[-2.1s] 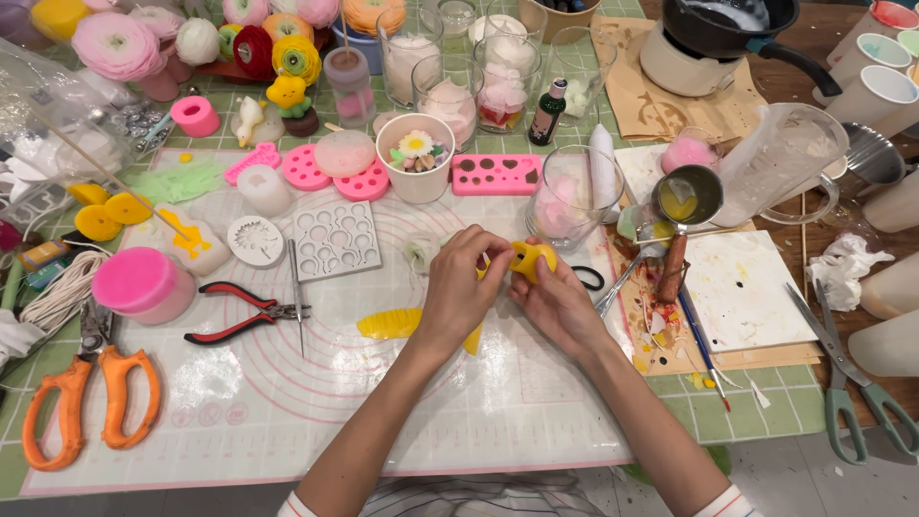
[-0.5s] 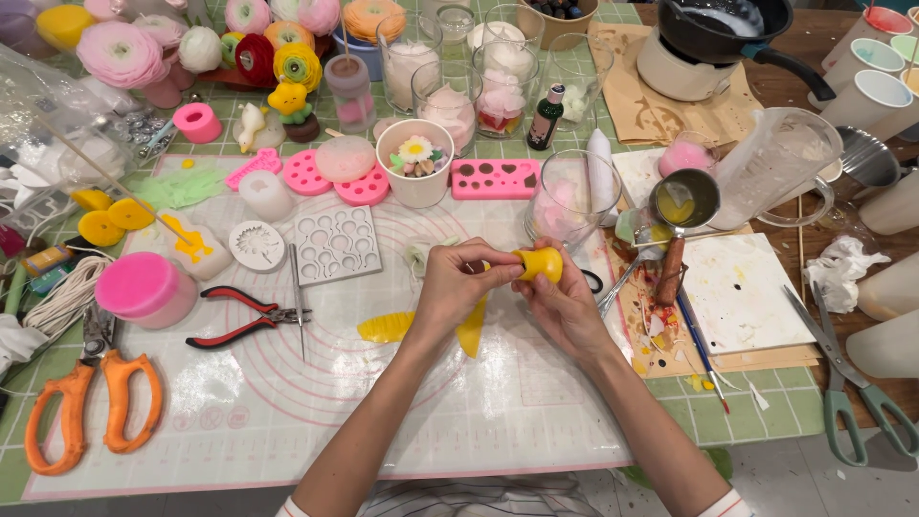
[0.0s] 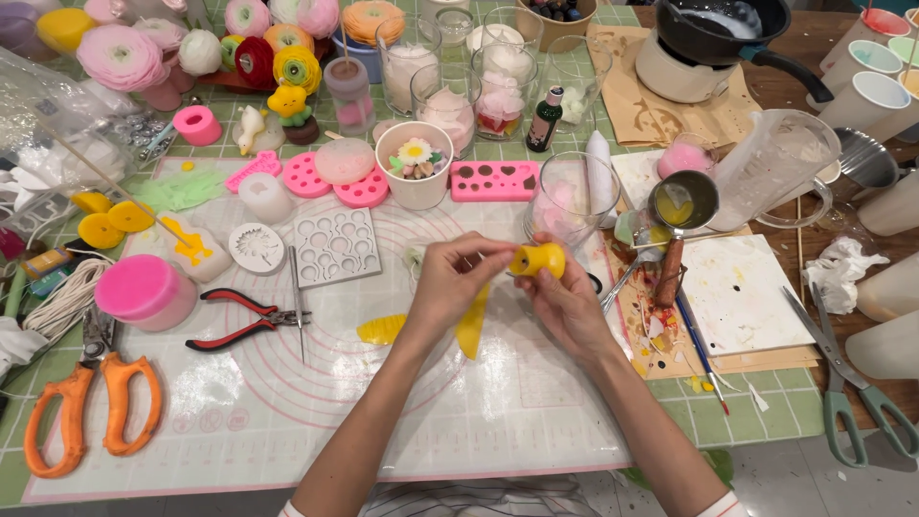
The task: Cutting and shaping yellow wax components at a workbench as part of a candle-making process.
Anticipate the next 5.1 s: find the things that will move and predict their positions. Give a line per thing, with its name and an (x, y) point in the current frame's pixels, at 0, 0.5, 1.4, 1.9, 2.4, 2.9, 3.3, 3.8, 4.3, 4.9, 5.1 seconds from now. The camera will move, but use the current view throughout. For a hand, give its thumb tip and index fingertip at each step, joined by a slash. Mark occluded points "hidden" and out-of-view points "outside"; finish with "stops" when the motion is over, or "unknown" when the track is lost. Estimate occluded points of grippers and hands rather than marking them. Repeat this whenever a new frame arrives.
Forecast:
rolled yellow wax flower bud: (538, 261) (525, 259) (529, 257) (528, 259) (527, 259) (525, 257) (517, 254) (519, 253) (524, 249) (519, 252) (513, 247)
left hand: (506, 258)/(511, 251) (515, 269)/(508, 238) (508, 265)/(508, 259) (510, 268)/(508, 262) (507, 267)/(500, 261) (506, 262)/(499, 257) (497, 259)/(491, 257) (497, 257)/(494, 253) (501, 252)/(498, 248) (499, 252)/(492, 254) (495, 249)/(489, 251)
right hand: (544, 271)/(535, 240) (541, 266)/(532, 229) (535, 269)/(526, 241) (529, 274)/(527, 242) (524, 280)/(531, 239) (520, 280)/(534, 236) (534, 265)/(514, 241) (528, 270)/(524, 235) (526, 274)/(531, 231) (522, 279)/(524, 239) (522, 273)/(527, 227)

